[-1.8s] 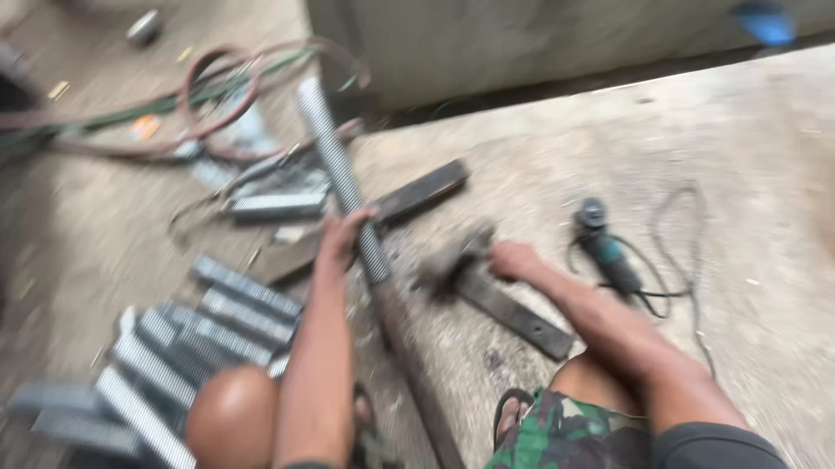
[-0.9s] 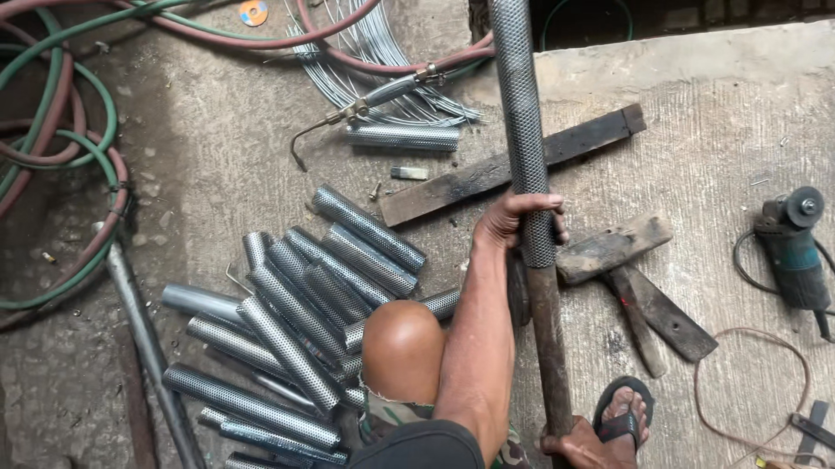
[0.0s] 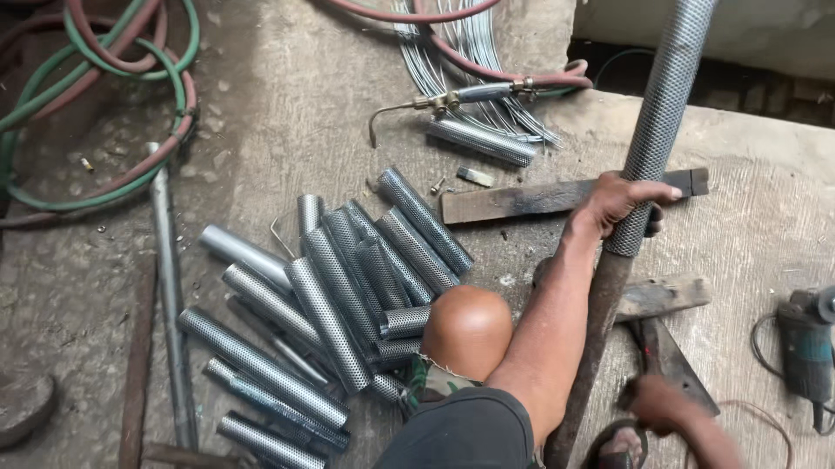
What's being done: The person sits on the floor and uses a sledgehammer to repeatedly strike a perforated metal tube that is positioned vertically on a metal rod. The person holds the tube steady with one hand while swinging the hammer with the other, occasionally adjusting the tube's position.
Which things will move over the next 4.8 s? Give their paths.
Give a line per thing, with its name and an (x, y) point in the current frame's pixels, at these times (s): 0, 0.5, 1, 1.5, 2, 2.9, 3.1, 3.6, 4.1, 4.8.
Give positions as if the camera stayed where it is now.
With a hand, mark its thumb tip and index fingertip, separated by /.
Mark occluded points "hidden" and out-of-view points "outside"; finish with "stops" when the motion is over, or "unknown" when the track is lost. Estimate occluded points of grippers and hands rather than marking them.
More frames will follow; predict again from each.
long perforated metal tube: (660, 124) (673, 124) (652, 134) (648, 130) (643, 123) (656, 120) (651, 113) (661, 127) (655, 114) (664, 127)
long rusty metal rod: (591, 352) (611, 383) (626, 411) (629, 419) stops
large wooden mallet: (650, 313) (648, 308) (657, 278) outside outside (820, 96) outside outside outside outside
left hand: (683, 199)/(679, 201) (684, 205)/(670, 203) (666, 208)/(642, 196) (629, 236)/(619, 227) (627, 239)/(614, 226) (646, 247)/(623, 232) (640, 240)/(621, 225) (662, 249)/(639, 234) (654, 249)/(604, 220) (654, 261)/(638, 248)
right hand: (631, 418)/(621, 421) (621, 357)/(654, 359) (631, 328)/(637, 323) outside outside (798, 179)/(749, 207) outside outside outside outside/(816, 302)

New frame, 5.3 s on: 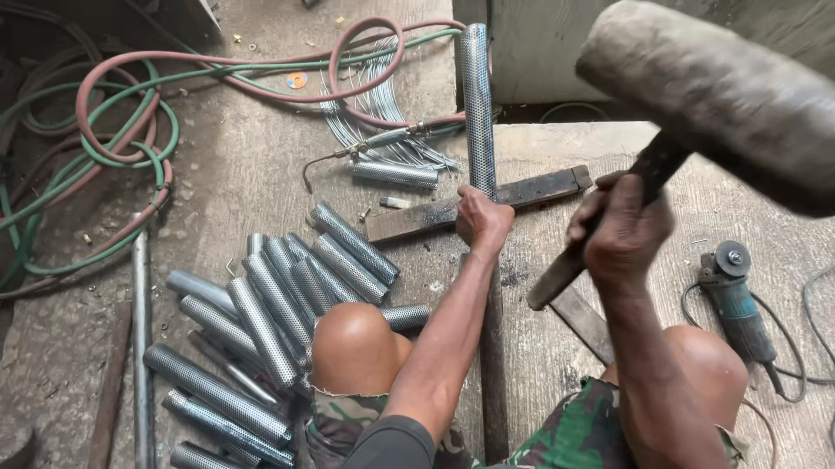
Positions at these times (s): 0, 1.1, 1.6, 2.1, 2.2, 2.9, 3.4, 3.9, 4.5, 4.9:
long perforated metal tube: (480, 128) (477, 144) (477, 154) (477, 155) (475, 157) (480, 162) (480, 167) (476, 163) (478, 166) (480, 174)
large wooden mallet: (698, 124) (696, 145) (718, 121) (725, 127) (696, 187) (548, 133) (558, 238) (540, 267) (564, 274) (559, 246)
left hand: (502, 221)/(477, 206) (460, 181)/(486, 210) (459, 200)/(498, 223) (459, 196)/(499, 222) (456, 201)/(495, 222) (473, 211)/(498, 226) (464, 172)/(490, 186) (482, 181)/(485, 188) (480, 181)/(485, 190) (480, 186)/(487, 198)
right hand: (632, 179)/(601, 190) (627, 193)/(592, 206) (643, 172)/(603, 180) (663, 201)/(623, 209) (625, 241)/(590, 247) (540, 188)/(529, 226) (540, 283)/(527, 299) (525, 313)/(518, 317) (543, 325)/(532, 339) (547, 309)/(537, 326)

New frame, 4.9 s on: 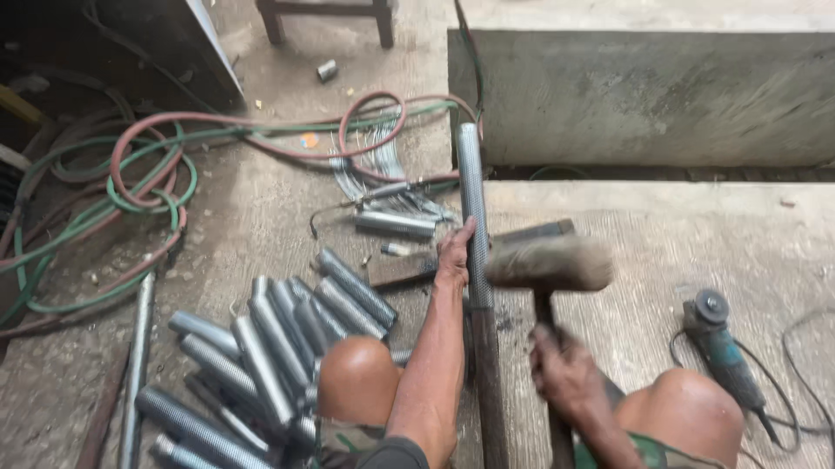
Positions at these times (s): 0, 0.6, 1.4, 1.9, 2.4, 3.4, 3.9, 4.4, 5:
long perforated metal tube: (475, 215) (475, 227) (476, 226) (476, 223) (473, 207) (470, 199) (473, 204) (473, 213) (473, 212)
large wooden mallet: (548, 276) (584, 174) (584, 163) (574, 171) (610, 193) (546, 276) (539, 295) (555, 273) (636, 256)
left hand: (475, 225)/(481, 237) (471, 240)/(478, 239) (479, 239)/(476, 240) (480, 238)/(472, 239) (472, 223)/(465, 228) (458, 222)/(466, 241) (455, 226)/(480, 240) (457, 231)/(472, 254) (456, 235)/(481, 253)
right hand: (539, 334)/(531, 352) (557, 231)/(543, 264) (547, 213)/(528, 224) (536, 226)/(532, 235) (568, 250)/(557, 263) (526, 326)/(529, 328) (530, 353)/(534, 341) (539, 324)/(536, 331) (567, 275)/(556, 273)

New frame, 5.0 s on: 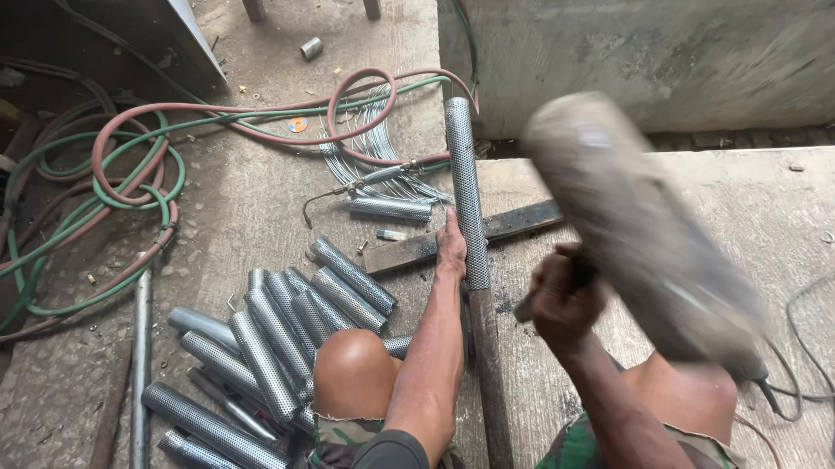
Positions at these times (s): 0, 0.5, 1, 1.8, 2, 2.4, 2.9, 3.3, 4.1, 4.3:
long perforated metal tube: (467, 193) (468, 195) (466, 192) (466, 185) (464, 184) (465, 186) (463, 185) (467, 198) (472, 209) (470, 212)
large wooden mallet: (633, 237) (659, 233) (532, 263) (558, 257) (722, 255) (589, 261) (535, 275) (599, 239) (598, 139) (500, 160)
left hand: (450, 218)/(477, 235) (452, 219)/(478, 236) (448, 212)/(461, 237) (458, 199)/(449, 226) (453, 198)/(473, 208) (449, 198)/(478, 210) (450, 201)/(475, 205) (462, 214)/(480, 222) (465, 218)/(476, 233) (467, 219)/(479, 231)
right hand: (561, 259)/(550, 257) (582, 267)/(562, 278) (522, 315)/(525, 319) (540, 314)/(532, 325) (627, 314)/(610, 311) (561, 322)/(547, 332) (521, 330)/(519, 330) (571, 293)/(555, 305) (540, 201)/(531, 208) (492, 219)/(506, 239)

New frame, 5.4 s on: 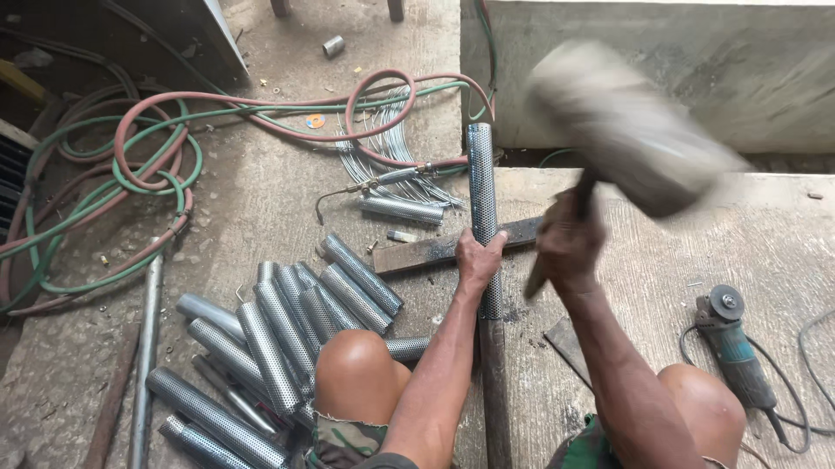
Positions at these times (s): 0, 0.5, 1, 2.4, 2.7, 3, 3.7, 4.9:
large wooden mallet: (624, 141) (641, 162) (636, 184) (583, 132) (684, 126) (588, 133) (640, 97) (594, 172)
left hand: (508, 243)/(490, 247) (509, 252)/(498, 258) (503, 248)/(495, 247) (512, 241)/(497, 232) (509, 259)/(502, 253) (508, 249)/(481, 249) (511, 265)/(491, 247) (510, 281)/(492, 273)
right hand: (554, 213)/(558, 205) (577, 212)/(560, 219) (580, 238)/(563, 247) (568, 190)/(556, 210) (608, 187)/(579, 192) (571, 187)/(553, 212) (589, 174)/(571, 190) (553, 224)/(545, 237)

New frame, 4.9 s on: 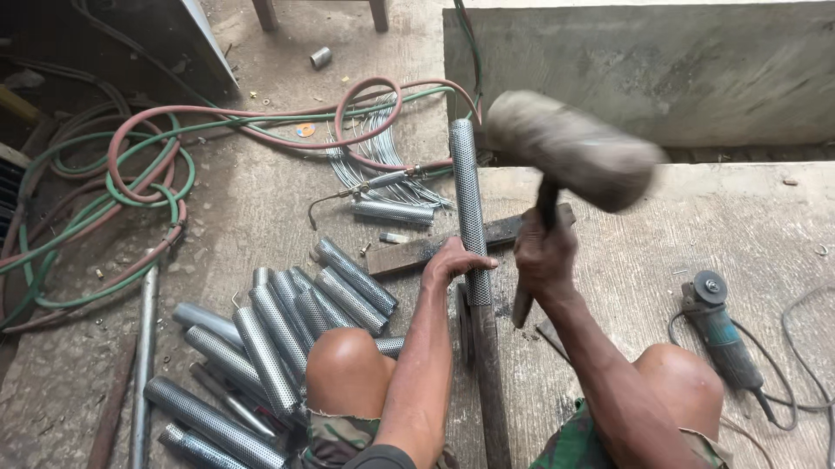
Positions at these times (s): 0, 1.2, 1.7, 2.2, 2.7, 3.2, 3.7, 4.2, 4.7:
long perforated metal tube: (471, 211) (467, 191) (471, 201) (469, 204) (472, 210) (470, 211) (469, 205) (469, 196) (466, 183)
large wooden mallet: (569, 162) (542, 193) (539, 172) (512, 167) (504, 160) (513, 170) (673, 190) (678, 271) (672, 285)
left hand: (499, 274)/(481, 268) (435, 214)/(446, 215) (466, 215)/(475, 246) (457, 225)/(485, 249) (458, 221)/(477, 249) (460, 223)/(478, 247) (465, 222)/(474, 231) (478, 219)/(464, 222) (455, 208)/(471, 214)
right hand: (534, 213)/(527, 226) (529, 255)/(523, 276) (534, 228)/(521, 259) (520, 220)/(513, 244) (501, 212)/(507, 235) (507, 226)/(507, 243) (603, 247)/(570, 243) (596, 315)/(578, 317) (592, 339)/(572, 338)

